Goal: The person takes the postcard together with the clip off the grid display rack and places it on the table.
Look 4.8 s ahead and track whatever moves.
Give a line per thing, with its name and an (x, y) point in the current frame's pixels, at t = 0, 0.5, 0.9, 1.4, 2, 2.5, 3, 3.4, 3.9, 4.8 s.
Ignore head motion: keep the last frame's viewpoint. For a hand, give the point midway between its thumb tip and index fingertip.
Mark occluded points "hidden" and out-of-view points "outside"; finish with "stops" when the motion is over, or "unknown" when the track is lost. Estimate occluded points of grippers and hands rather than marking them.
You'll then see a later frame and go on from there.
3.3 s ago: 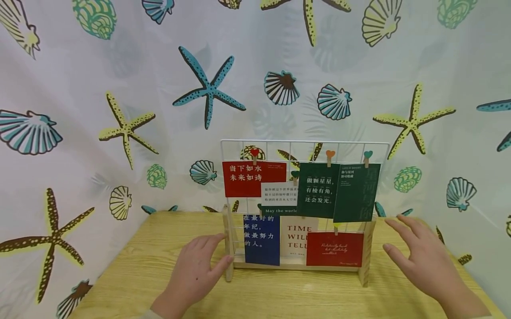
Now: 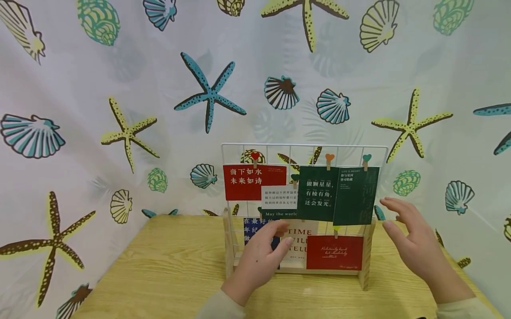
left hand: (274, 222) (283, 219) (295, 216) (308, 215) (313, 206) (315, 201) (318, 196) (319, 193) stops
right hand: (355, 204) (355, 198) (355, 195) (355, 190) (354, 179) (351, 170) (349, 164) (346, 161) (343, 158) (341, 156)

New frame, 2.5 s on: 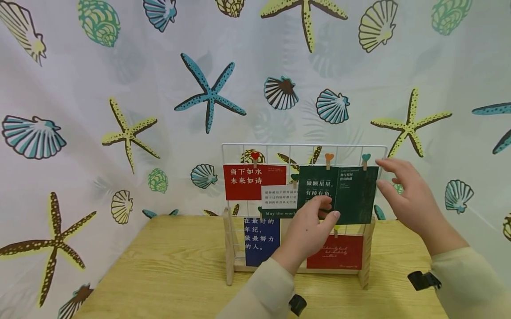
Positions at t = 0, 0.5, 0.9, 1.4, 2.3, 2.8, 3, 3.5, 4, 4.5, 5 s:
left hand: (314, 201) (318, 195) stops
right hand: (351, 170) (349, 163) (345, 160) (342, 157) (340, 156) (341, 157) (340, 157) (342, 158) stops

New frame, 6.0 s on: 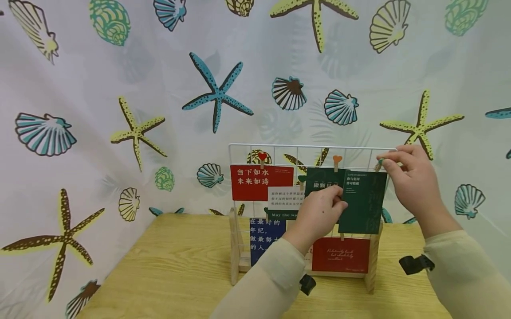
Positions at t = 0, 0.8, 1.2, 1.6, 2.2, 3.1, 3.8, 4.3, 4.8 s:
dark green postcard with small white text: (362, 202) (359, 207) (357, 211) (353, 218) (349, 224) (340, 235) (334, 245) (327, 257) (320, 264)
wooden clip with teal heart: (379, 165) (382, 173) (382, 181) (382, 186) (379, 191) (370, 208) (366, 223) (359, 240) (354, 250)
left hand: (324, 195) (321, 198) (320, 202) (316, 208) (312, 214) (305, 224) (300, 235) (293, 245) (287, 251)
right hand: (356, 159) (358, 166) (358, 173) (358, 178) (355, 183) (347, 199) (342, 212) (336, 225) (331, 235)

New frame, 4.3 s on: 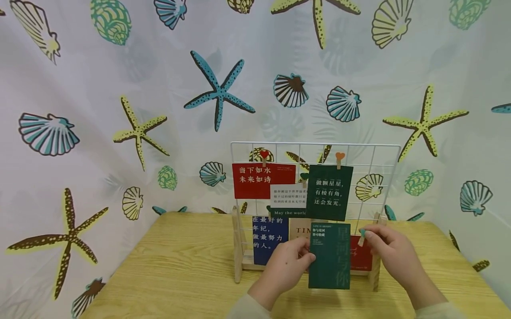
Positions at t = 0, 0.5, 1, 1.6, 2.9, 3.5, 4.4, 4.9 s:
dark green postcard with small white text: (330, 255) (323, 262) (317, 267) (312, 271) (325, 293) (328, 297) (333, 302) (334, 305)
wooden clip with teal heart: (362, 237) (357, 248) (352, 258) (349, 265) (358, 290) (363, 297) stops
left hand: (296, 243) (290, 249) (285, 254) (281, 258) (291, 280) (292, 286) (298, 290) (297, 290)
right hand: (339, 223) (333, 232) (328, 241) (325, 248) (334, 272) (339, 279) stops

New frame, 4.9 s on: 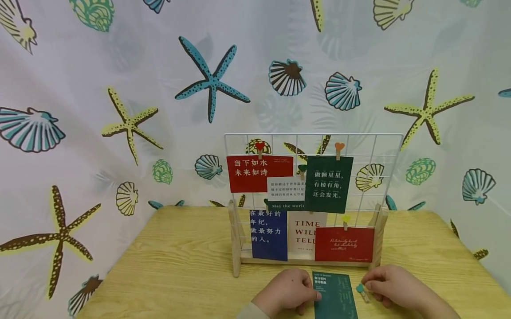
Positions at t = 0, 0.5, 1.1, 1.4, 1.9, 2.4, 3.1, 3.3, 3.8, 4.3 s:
left hand: (296, 283) (296, 278) (295, 270) (296, 266) (295, 261) (293, 254) (294, 247) (294, 244) (294, 236) (293, 229)
right hand: (340, 272) (339, 269) (336, 261) (335, 258) (333, 255) (330, 250) (333, 245) (334, 244) (335, 236) (335, 226)

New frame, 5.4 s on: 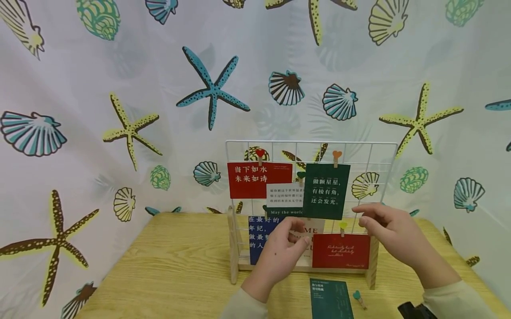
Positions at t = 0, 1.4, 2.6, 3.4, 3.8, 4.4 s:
left hand: (290, 222) (288, 201) (289, 199) (292, 198) (295, 204) (291, 205)
right hand: (332, 209) (326, 170) (315, 155) stops

